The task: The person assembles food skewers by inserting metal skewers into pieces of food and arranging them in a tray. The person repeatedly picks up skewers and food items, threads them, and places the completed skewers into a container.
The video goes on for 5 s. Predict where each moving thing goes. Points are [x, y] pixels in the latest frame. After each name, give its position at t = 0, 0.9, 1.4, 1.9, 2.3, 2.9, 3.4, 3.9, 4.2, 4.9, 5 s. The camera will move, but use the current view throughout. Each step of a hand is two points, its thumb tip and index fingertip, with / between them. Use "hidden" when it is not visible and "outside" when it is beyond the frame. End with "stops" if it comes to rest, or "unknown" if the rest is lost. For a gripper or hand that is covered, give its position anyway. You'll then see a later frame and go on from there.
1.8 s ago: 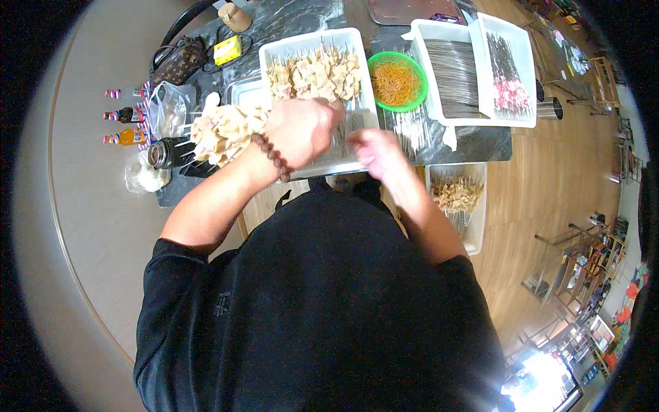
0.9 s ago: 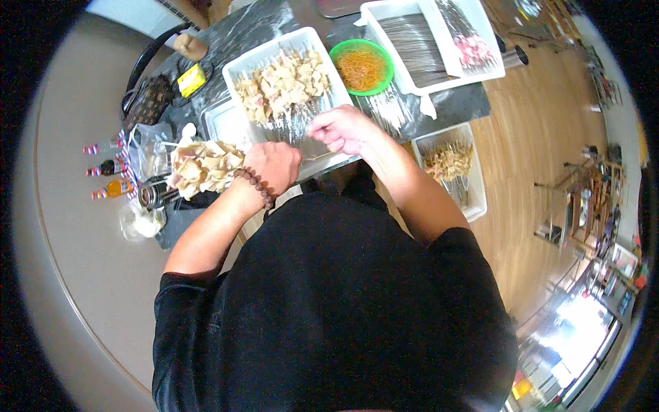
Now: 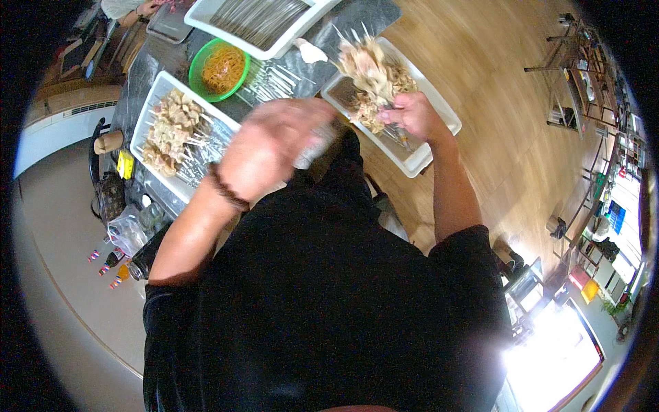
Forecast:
bundle of meat skewers: [375, 80] [378, 96] hidden hidden hidden hidden hidden hidden hidden hidden hidden
bundle of meat skewers: hidden hidden hidden [195, 119] [202, 113] [188, 136] [187, 132] [171, 142] [183, 136] [187, 135] [181, 135]
left hand: [312, 140]/[327, 114] [201, 193]/[194, 184] [189, 229]/[184, 222] [189, 230]/[186, 223] [190, 230]/[186, 222] [196, 236]/[192, 228] [196, 236]/[193, 229] [179, 209]/[182, 198] [196, 163]/[205, 159] [215, 143]/[223, 135] [217, 147]/[226, 139]
right hand: [387, 118]/[387, 114] [364, 111]/[367, 107] [207, 155]/[220, 131] [210, 148]/[219, 149] [210, 132]/[222, 134] [199, 170]/[211, 159] [197, 161]/[206, 159] [185, 167]/[191, 171] [203, 161]/[206, 163] [226, 172]/[231, 175] [227, 175]/[233, 180]

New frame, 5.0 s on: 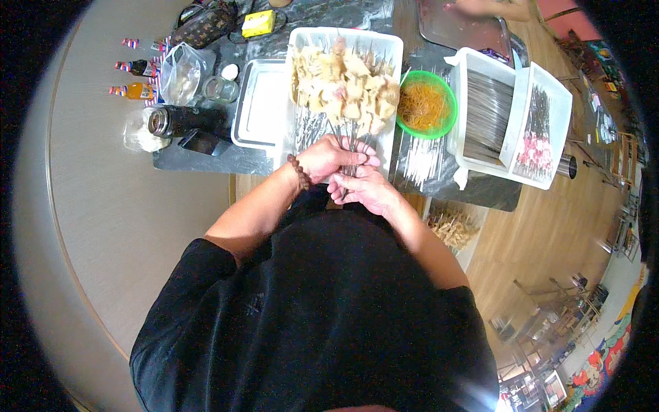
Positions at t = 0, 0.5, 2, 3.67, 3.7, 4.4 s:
bundle of meat skewers: [348, 101] [395, 99] [331, 64] [297, 75] [298, 74] [286, 72]
left hand: [364, 156]/[371, 157] [377, 153]/[380, 156] [330, 121]/[335, 126] [290, 124]/[302, 125] [289, 126]/[302, 126] [285, 132]/[302, 130]
right hand: [337, 176]/[334, 181] [344, 176]/[338, 173] [341, 103]/[342, 98] [342, 108]/[340, 108] [342, 109]/[341, 110] [304, 112]/[301, 116]

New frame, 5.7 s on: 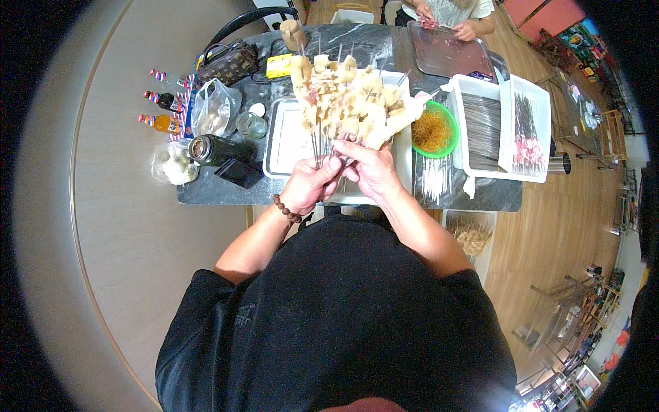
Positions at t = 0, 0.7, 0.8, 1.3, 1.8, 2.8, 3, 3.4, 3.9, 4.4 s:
bundle of meat skewers: [348, 113] [358, 118] [357, 118] [362, 128] [380, 135] [366, 122] [356, 111] [342, 64] [339, 75] [354, 84]
left hand: [338, 159]/[346, 171] [336, 154]/[349, 178] [339, 155]/[351, 181] [342, 154]/[356, 182] [338, 150]/[357, 172] [365, 154]/[372, 163] [361, 143]/[368, 153] [372, 100]/[380, 93] [378, 127]/[387, 120] [358, 132]/[368, 141]
right hand: [340, 140]/[342, 140] [340, 142]/[340, 146] [337, 142]/[338, 145] [345, 149]/[342, 148] [358, 150]/[354, 151] [357, 140]/[346, 144] [363, 131]/[355, 138] [399, 121]/[378, 123] [398, 114]/[380, 117] [367, 117]/[369, 117]

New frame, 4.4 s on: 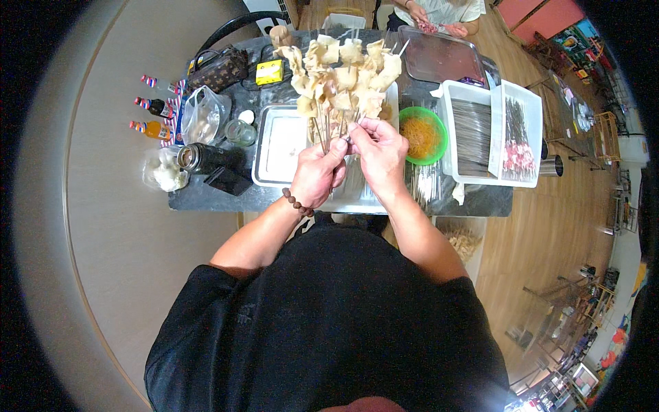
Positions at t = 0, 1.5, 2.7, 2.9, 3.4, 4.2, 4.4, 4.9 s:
bundle of meat skewers: [340, 93] [358, 124] [330, 119] [333, 120] [310, 147] [206, 198] [222, 169] [202, 186]
yellow rubber band: hidden hidden hidden hidden hidden hidden [411, 142] [431, 143]
left hand: [344, 142]/[354, 150] [333, 158]/[352, 180] [343, 164]/[352, 163] [352, 165]/[360, 168] [361, 188]/[372, 177] [266, 172]/[262, 174] [273, 175]/[269, 175] [266, 161]/[259, 166]
right hand: [352, 126]/[355, 126] [342, 149]/[338, 147] [350, 172]/[345, 181] [352, 180]/[346, 192] [367, 192]/[369, 203] [403, 146]/[405, 149] [408, 141]/[410, 143] [441, 142]/[439, 139]

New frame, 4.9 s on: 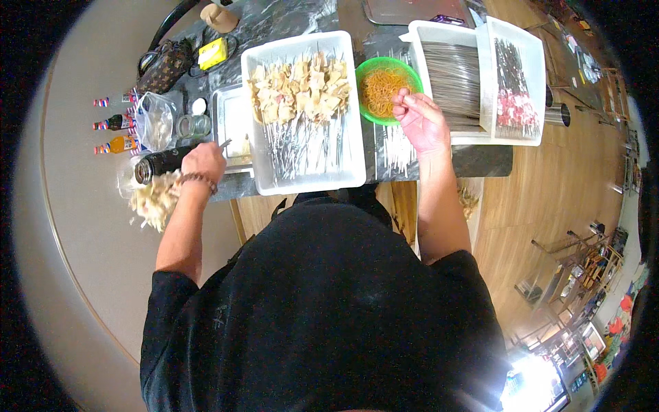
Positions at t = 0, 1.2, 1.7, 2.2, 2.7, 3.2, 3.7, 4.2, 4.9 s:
bundle of meat skewers: [165, 194] [247, 177] [213, 166] [211, 166] [208, 177] [177, 143] [208, 114] [212, 107] [298, 157]
yellow rubber band: [399, 100] [314, 141] [303, 151] [308, 158] [316, 163] [158, 110] hidden hidden hidden
left hand: [221, 151]/[217, 156] [331, 118]/[324, 138] [296, 156]/[292, 152] [291, 149]/[288, 150] [290, 169]/[288, 170] [165, 107]/[176, 95] [187, 91]/[194, 84] [202, 90]/[208, 83] [327, 242]/[359, 232]
right hand: [411, 98]/[409, 95] [329, 170]/[324, 166] [316, 149]/[317, 152] [315, 156]/[322, 162] [324, 138]/[324, 141] [368, 139]/[364, 140] [378, 163]/[375, 164] [362, 176]/[361, 181] [359, 169]/[327, 183]

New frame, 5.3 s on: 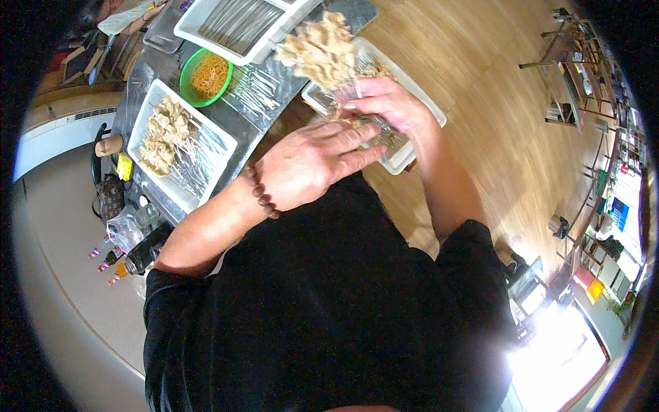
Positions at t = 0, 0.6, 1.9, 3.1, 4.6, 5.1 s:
bundle of meat skewers: [329, 64] [363, 103] hidden hidden hidden hidden
left hand: [344, 165]/[370, 143] [244, 199]/[239, 186] [180, 230]/[181, 225] [179, 168]/[177, 166] [173, 161]/[183, 157] [187, 149]/[200, 146]
right hand: [349, 108]/[340, 101] [386, 116]/[388, 111] [190, 175]/[202, 163] [187, 154]/[197, 152] [185, 156]/[186, 156] [187, 168]/[190, 167]

